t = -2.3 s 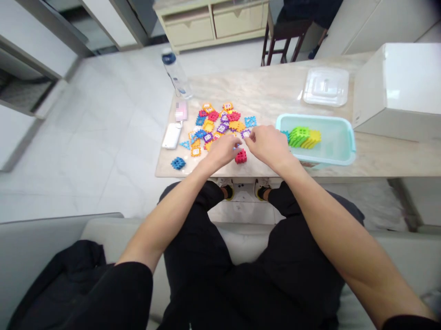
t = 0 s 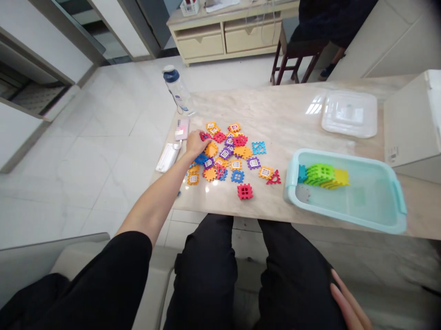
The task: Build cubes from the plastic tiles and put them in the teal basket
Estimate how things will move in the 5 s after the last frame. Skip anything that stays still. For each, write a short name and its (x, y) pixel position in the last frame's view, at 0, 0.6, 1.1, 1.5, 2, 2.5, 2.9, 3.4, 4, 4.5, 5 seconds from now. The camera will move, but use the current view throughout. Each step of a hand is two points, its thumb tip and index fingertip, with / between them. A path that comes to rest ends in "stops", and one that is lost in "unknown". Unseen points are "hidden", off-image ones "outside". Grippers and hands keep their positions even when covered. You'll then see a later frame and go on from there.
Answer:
small bunch of red square tiles: (205, 137) (220, 135) (216, 132) (232, 174) (236, 163) (259, 186) (263, 196) (265, 195) (262, 195) (276, 193) (269, 179)
left hand: (209, 140)/(204, 134) (225, 138)/(219, 136) (224, 139)/(218, 138) (227, 173)/(230, 176) (237, 172)/(238, 168) (260, 204)/(251, 167) (267, 222)/(263, 185) (271, 220)/(271, 185) (271, 218)/(272, 186) (272, 228)/(248, 167) (274, 212)/(256, 170)

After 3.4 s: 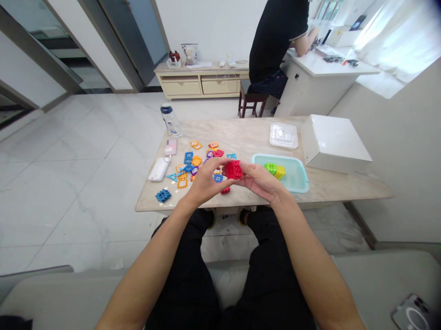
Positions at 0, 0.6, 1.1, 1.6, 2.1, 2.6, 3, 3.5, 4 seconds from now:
small bunch of red square tiles: (233, 170) (231, 169) (237, 165) (233, 160) (231, 164) (236, 169) (238, 167) (242, 167) (241, 170)
left hand: (237, 179)/(234, 162) (236, 178)/(235, 161) (234, 173)/(222, 150) (235, 167)/(228, 157) (235, 163)/(233, 162) (240, 166)/(239, 174) (243, 173)/(242, 169) (244, 167)/(244, 167) (243, 170)/(244, 171)
right hand: (238, 162)/(231, 167) (236, 168)/(231, 169) (244, 162)/(236, 164) (231, 171)/(233, 155) (229, 172)/(231, 159) (228, 181)/(228, 158) (230, 178)/(232, 160) stops

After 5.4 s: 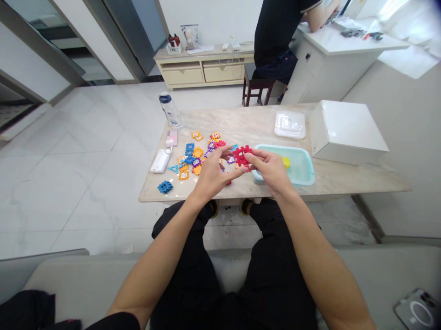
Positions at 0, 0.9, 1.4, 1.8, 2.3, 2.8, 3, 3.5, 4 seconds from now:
small bunch of red square tiles: (243, 157) (236, 162) (232, 166) (222, 167) (220, 167) (219, 171) (228, 170) (228, 174) (229, 175)
left hand: (243, 166)/(236, 151) (234, 164)/(230, 164) (230, 168)/(228, 170) (220, 169)/(220, 170) (220, 168)/(213, 162) (214, 167)/(204, 156) (212, 168)/(204, 157) (203, 170)/(198, 158) (191, 172)/(182, 154)
right hand: (242, 155)/(242, 152) (234, 174)/(231, 149) (232, 173)/(227, 160) (224, 173)/(220, 160) (221, 173)/(218, 161) (222, 178)/(221, 169) (228, 175)/(226, 167) (228, 180)/(227, 172) (228, 184)/(229, 172)

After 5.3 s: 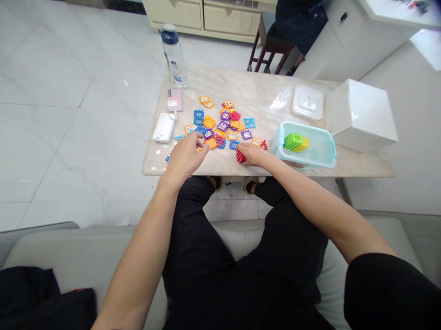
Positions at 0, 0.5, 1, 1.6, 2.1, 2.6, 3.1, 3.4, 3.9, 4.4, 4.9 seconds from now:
stack of red square tiles: (240, 156) (239, 155) (244, 145) (269, 136) (273, 120) (280, 126) (267, 134) (266, 139) (275, 135) (280, 135) (313, 128)
left hand: (207, 145)/(205, 139) (204, 148)/(206, 145) (239, 146)/(230, 143) (283, 148)/(268, 131) (276, 127)/(261, 116) (280, 134)/(271, 115) (260, 144)/(273, 127) (259, 143)/(271, 133) (267, 141)/(276, 127) (285, 145)/(281, 126) (313, 144)/(311, 125)
right hand: (242, 162)/(238, 153) (240, 161)/(237, 154) (240, 153)/(237, 138) (261, 145)/(261, 127) (273, 137)/(269, 112) (280, 136)/(275, 120) (256, 141)/(260, 131) (256, 147)/(260, 134) (267, 142)/(271, 130) (316, 118)/(287, 133) (315, 204)/(310, 202)

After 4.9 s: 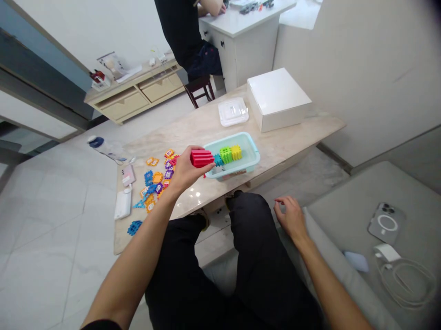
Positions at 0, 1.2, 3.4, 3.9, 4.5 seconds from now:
stack of red square tiles: (202, 159) (249, 157) (245, 165) stops
left hand: (214, 167)/(204, 154) (249, 165)/(246, 161) (206, 175)/(209, 177) (172, 200)/(176, 198) (160, 206)/(158, 203)
right hand: (276, 204)/(274, 203) (273, 200)/(269, 202) (271, 192)/(276, 190) (175, 177)/(178, 175) (171, 191)/(174, 184)

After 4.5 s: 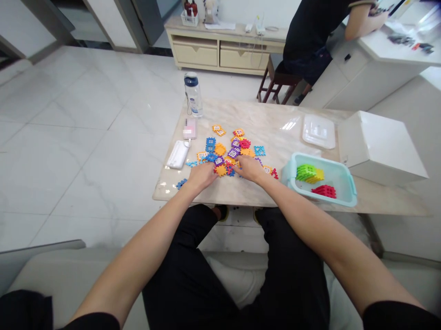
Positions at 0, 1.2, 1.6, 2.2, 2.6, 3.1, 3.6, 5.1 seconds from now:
plain orange square tile: (220, 171) (237, 181) stops
orange tile with white picture center: hidden hidden (232, 167) (232, 167) (232, 167) (232, 167) (234, 165) (243, 181)
left hand: (217, 174)/(213, 170) (240, 187)/(234, 175) (220, 162)/(212, 154) (217, 164)/(212, 159) (226, 168)/(222, 165) (229, 171)/(226, 171) (230, 169)/(229, 165) (231, 151)/(229, 144)
right hand: (233, 166)/(235, 161) (255, 169)/(254, 166) (241, 165)/(236, 158) (235, 169)/(234, 166) (245, 172)/(241, 170) (244, 174)/(237, 170) (238, 165)/(236, 164) (244, 189)/(243, 179)

